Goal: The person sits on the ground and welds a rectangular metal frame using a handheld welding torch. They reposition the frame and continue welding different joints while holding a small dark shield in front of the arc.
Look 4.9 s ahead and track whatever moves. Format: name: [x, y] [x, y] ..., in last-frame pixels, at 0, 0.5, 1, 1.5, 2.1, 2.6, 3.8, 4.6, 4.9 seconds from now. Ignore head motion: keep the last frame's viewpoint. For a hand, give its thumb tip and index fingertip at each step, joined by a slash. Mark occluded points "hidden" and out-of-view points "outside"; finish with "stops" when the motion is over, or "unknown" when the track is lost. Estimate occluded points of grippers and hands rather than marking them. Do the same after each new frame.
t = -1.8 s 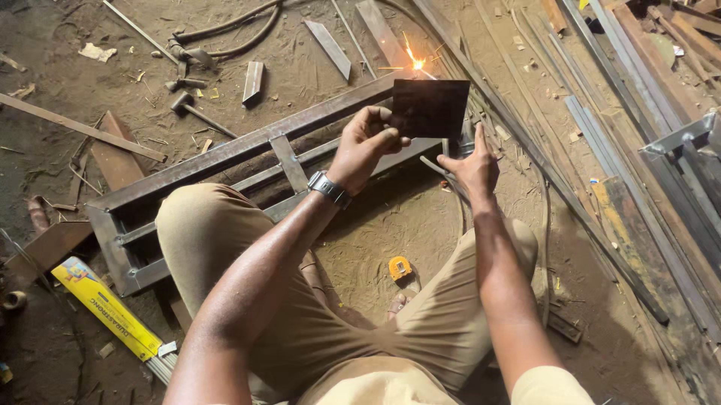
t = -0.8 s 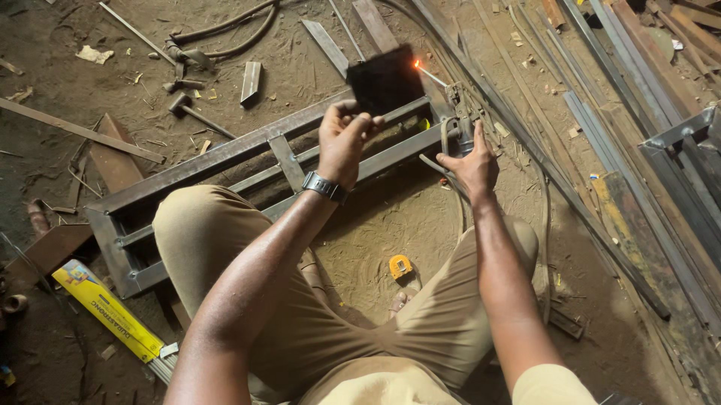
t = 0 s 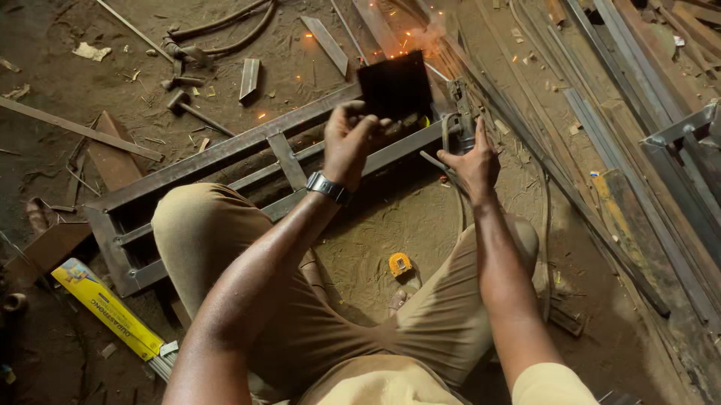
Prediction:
dark rectangular welding glass: [395, 87] [376, 79] [422, 105] [384, 76] [353, 70] [393, 87] [365, 77] [420, 110] [409, 103]
left hand: [373, 118]/[366, 105] [361, 113]/[354, 102] [387, 129]/[385, 112] [370, 114]/[365, 99] [344, 107]/[333, 97] [369, 120]/[364, 107] [354, 113]/[345, 101] [387, 134]/[386, 115] [379, 124]/[376, 108]

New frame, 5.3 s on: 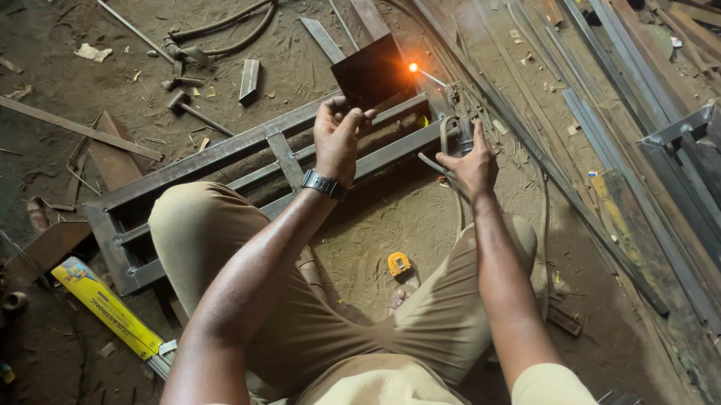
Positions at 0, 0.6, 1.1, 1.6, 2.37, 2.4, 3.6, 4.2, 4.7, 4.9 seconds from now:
dark rectangular welding glass: [371, 73] [419, 106] [385, 80] [345, 65] hidden hidden [376, 84] [427, 127] [429, 133] [427, 133]
welding electrode holder with rod: [461, 120] [461, 126] [478, 121] [476, 144] hidden hidden [472, 144] stops
left hand: [359, 110]/[350, 100] [387, 132]/[387, 115] [365, 115]/[357, 101] [335, 105]/[323, 96] [402, 159]/[403, 146] [401, 159]/[402, 146] [359, 120]/[350, 109] [397, 150]/[397, 135] [397, 153]/[397, 141] [395, 150]/[396, 135]
right hand: [439, 159]/[483, 123] [435, 160]/[479, 121] [453, 160]/[498, 126] [451, 178]/[499, 147] [447, 178]/[490, 148] [446, 178]/[490, 148] [448, 177]/[495, 146] [444, 179]/[487, 146] stops

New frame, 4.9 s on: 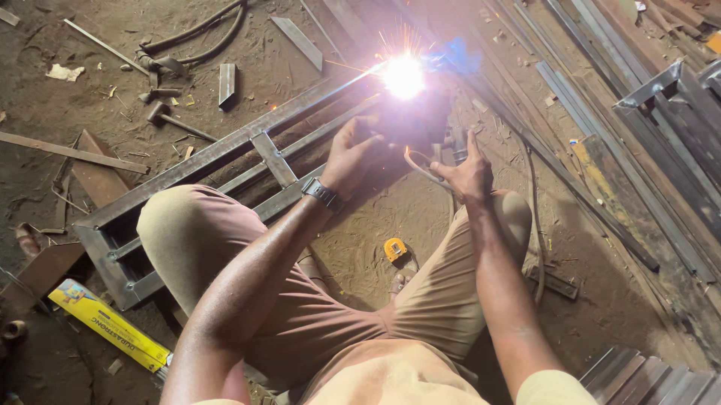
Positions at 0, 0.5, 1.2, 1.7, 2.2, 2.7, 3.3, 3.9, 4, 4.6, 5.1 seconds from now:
dark rectangular welding glass: [412, 118] [362, 80] [417, 118] [415, 118] [364, 76] [366, 104] [419, 139] [433, 159] [432, 160] [410, 140] [383, 128]
welding electrode holder with rod: [457, 132] [459, 129] [460, 133] [461, 135] [482, 151] [480, 165] [473, 168] [474, 173] [473, 174] [472, 163] [470, 165]
left hand: [381, 138]/[381, 123] [349, 114]/[340, 104] [386, 141]/[385, 125] [385, 142]/[385, 125] [348, 114]/[338, 103] [350, 139]/[339, 121] [386, 164]/[384, 143] [397, 179]/[400, 160] [397, 180]/[400, 160] [382, 168]/[378, 149] [365, 158]/[360, 143]
right hand: [432, 166]/[476, 129] [439, 163]/[482, 124] [434, 167]/[479, 129] [436, 169]/[480, 131] [457, 183]/[491, 161] [453, 196]/[501, 171] [450, 197]/[496, 168] [448, 200]/[494, 168] [447, 200]/[494, 170] [448, 195]/[494, 167] [447, 194]/[495, 165]

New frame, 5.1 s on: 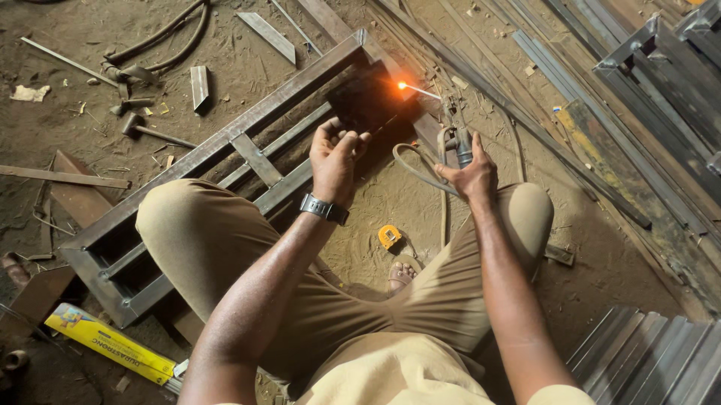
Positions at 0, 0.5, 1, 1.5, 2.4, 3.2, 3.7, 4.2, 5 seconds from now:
dark rectangular welding glass: [367, 101] [415, 125] [357, 96] [385, 105] [361, 94] [410, 129] [385, 102] [379, 99] hidden
left hand: [353, 134]/[346, 120] [384, 149]/[383, 132] [347, 131]/[337, 116] [364, 137]/[359, 121] [351, 130]/[340, 116] [386, 150]/[386, 136] [367, 136]/[359, 121] [362, 134]/[356, 120] [380, 145]/[380, 128]
right hand: [439, 165]/[483, 130] [439, 166]/[480, 130] [435, 165]/[484, 131] [444, 166]/[483, 136] [442, 164]/[486, 131] [438, 166]/[480, 132] [441, 159]/[489, 128] [442, 164]/[484, 135] [440, 164]/[465, 126]

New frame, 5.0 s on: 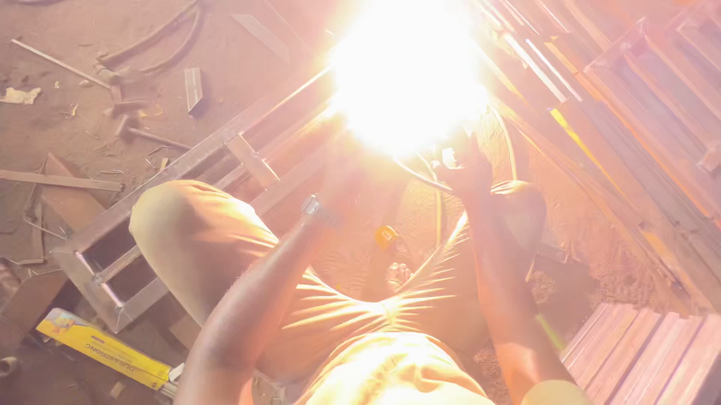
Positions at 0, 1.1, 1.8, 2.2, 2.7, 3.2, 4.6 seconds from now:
dark rectangular welding glass: hidden [414, 129] [348, 99] [399, 118] [411, 128] [351, 99] [369, 101]
left hand: [373, 149]/[372, 131] [381, 154]/[382, 141] [341, 135]/[329, 123] [372, 146]/[369, 129] [375, 150]/[375, 131] [343, 134]/[333, 122] [354, 137]/[344, 122]
right hand: [434, 166]/[458, 128] [431, 169]/[475, 135] [433, 164]/[474, 134] [434, 167]/[475, 138] [431, 163]/[473, 130] [435, 163]/[478, 134] [437, 160]/[481, 131]

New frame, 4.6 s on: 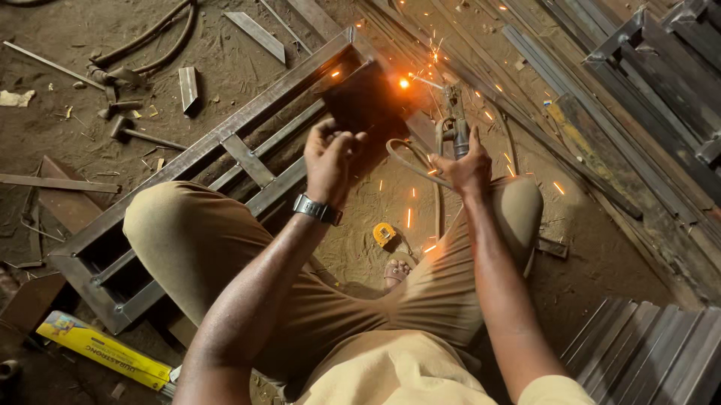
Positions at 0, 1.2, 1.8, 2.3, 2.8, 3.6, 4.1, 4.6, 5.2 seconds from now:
dark rectangular welding glass: [363, 99] [383, 104] [384, 106] [415, 129] [417, 130] [212, 88] [156, 206] [115, 202] [170, 193]
welding electrode holder with rod: [457, 125] [456, 125] [454, 131] [456, 138] [458, 137] [351, 119] [324, 132] [299, 130] [306, 152]
left hand: [349, 135]/[339, 121] [362, 140]/[355, 125] [362, 142]/[357, 126] [381, 155]/[384, 138] [382, 156]/[386, 138] [226, 146]/[212, 130] [189, 251]/[164, 239] [149, 256]/[121, 240] [183, 216]/[169, 212]
right hand: [435, 157]/[478, 127] [434, 159]/[477, 128] [431, 161]/[475, 130] [432, 161]/[473, 127] [427, 160]/[472, 131] [355, 170]/[370, 108] [337, 174]/[336, 123] [311, 171]/[311, 117] [318, 192]/[318, 147]

